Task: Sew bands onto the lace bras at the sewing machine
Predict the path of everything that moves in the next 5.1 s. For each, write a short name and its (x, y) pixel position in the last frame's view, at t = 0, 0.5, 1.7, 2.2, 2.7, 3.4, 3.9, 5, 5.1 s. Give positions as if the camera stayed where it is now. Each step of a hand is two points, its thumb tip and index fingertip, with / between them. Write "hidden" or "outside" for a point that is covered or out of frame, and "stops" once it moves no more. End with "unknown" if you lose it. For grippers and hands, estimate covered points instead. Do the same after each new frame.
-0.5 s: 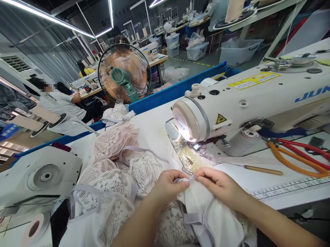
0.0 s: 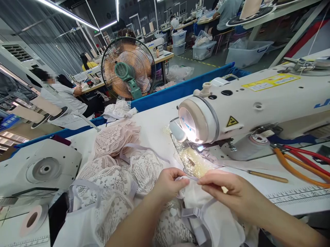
left hand: (192, 182)/(188, 181) (192, 181)/(191, 181) (189, 182)/(193, 182) (186, 183)/(192, 182) (186, 181)/(191, 181) (187, 181)/(187, 175) (188, 179)/(185, 171) (185, 184)/(182, 176) (184, 184)/(182, 175)
right hand: (202, 186)/(199, 190) (187, 171)/(190, 175) (195, 174)/(199, 178) (190, 167)/(194, 175) (201, 179)/(206, 189) (186, 170)/(189, 174) (182, 170)/(185, 173) (230, 166)/(233, 180) (241, 167)/(239, 176)

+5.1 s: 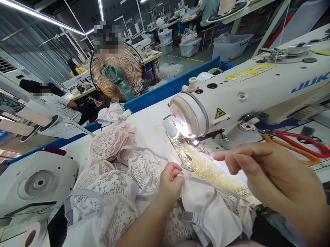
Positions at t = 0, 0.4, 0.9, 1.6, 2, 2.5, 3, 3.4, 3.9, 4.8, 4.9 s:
left hand: (183, 180)/(180, 172) (186, 179)/(181, 172) (191, 178)/(184, 173) (190, 179)/(184, 173) (190, 178)/(185, 172) (186, 177)/(185, 175) (187, 178)/(186, 177) (192, 176)/(188, 173) (192, 176)/(186, 173) (190, 175)/(183, 172) (191, 175)/(184, 172)
right hand: (232, 156)/(232, 166) (243, 154)/(241, 164) (203, 181)/(203, 189) (197, 179)/(200, 187) (204, 172)/(208, 181) (228, 159)/(234, 170) (239, 158)/(238, 163) (202, 179)/(206, 189) (200, 180)/(203, 189) (198, 178)/(200, 189) (198, 179)/(200, 190)

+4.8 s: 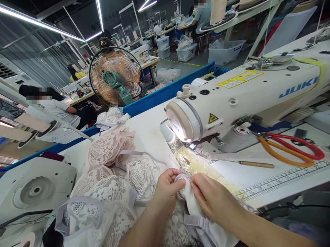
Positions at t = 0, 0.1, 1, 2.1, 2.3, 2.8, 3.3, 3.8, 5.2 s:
white lace bra with lavender trim: (206, 220) (206, 219) (206, 220) (203, 221) (203, 220) (208, 220) (213, 216) (215, 217) (213, 220)
left hand: (188, 180)/(181, 176) (188, 180)/(182, 176) (188, 182)/(182, 178) (185, 178)/(181, 182) (186, 180)/(182, 183) (187, 181)/(183, 185) (189, 181)/(185, 184) (192, 181)/(186, 186) (192, 185)/(191, 186)
right hand: (195, 183)/(197, 194) (196, 184)/(198, 195) (193, 182)/(196, 191) (193, 188)/(198, 198) (191, 184)/(197, 195) (194, 187)/(202, 197) (183, 176)/(187, 179) (198, 152)/(203, 162) (197, 193)/(200, 201)

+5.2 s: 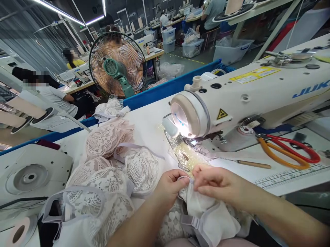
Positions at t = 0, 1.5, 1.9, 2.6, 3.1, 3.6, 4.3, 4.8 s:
left hand: (191, 180)/(190, 181) (193, 182)/(190, 180) (192, 181)/(190, 181) (191, 179)/(189, 179) (190, 178)/(187, 178) (192, 180)/(189, 180) (186, 183)/(185, 183) (185, 183)/(186, 184)
right hand: (196, 188)/(198, 195) (191, 169)/(195, 175) (191, 167)/(195, 173) (195, 186)/(199, 197) (199, 188)/(201, 199) (186, 173)/(190, 178) (180, 166)/(186, 169) (217, 153)/(216, 159)

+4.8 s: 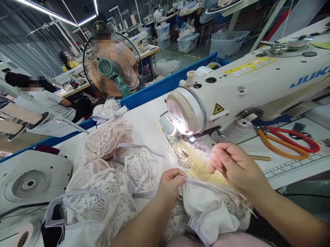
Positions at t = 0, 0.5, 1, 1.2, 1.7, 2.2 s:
white lace bra with lavender trim: (211, 211) (213, 212) (219, 210) (218, 209) (214, 206) (213, 206)
left hand: (185, 181)/(186, 182) (185, 181)/(186, 182) (192, 181)/(191, 173) (193, 180)/(190, 173) (192, 177)/(188, 173) (192, 177)/(188, 173)
right hand: (216, 149)/(215, 155) (254, 139)/(253, 149) (213, 154)/(210, 151) (216, 156)/(211, 157) (191, 171)/(191, 175) (191, 167)/(196, 173)

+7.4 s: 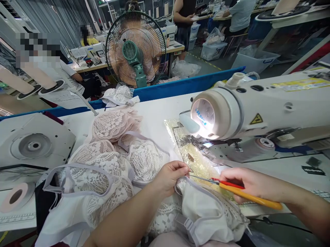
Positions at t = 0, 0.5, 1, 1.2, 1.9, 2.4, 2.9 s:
white lace bra with lavender trim: (209, 214) (210, 214) (210, 213) (209, 214) (213, 227) (213, 238) (215, 240)
scissors with red and orange handles: (229, 187) (230, 187) (313, 195) (317, 177) (276, 157) stops
left hand: (191, 169)/(187, 171) (191, 168)/(187, 171) (191, 167)/(187, 170) (193, 167)/(188, 170) (199, 175)/(196, 173) (202, 182)/(200, 181) (201, 181)/(200, 181)
right hand: (238, 198)/(233, 191) (239, 200)/(237, 194) (305, 200)/(309, 197) (315, 178)/(326, 187) (214, 167)/(214, 163) (231, 172)/(233, 166) (241, 178)/(237, 176)

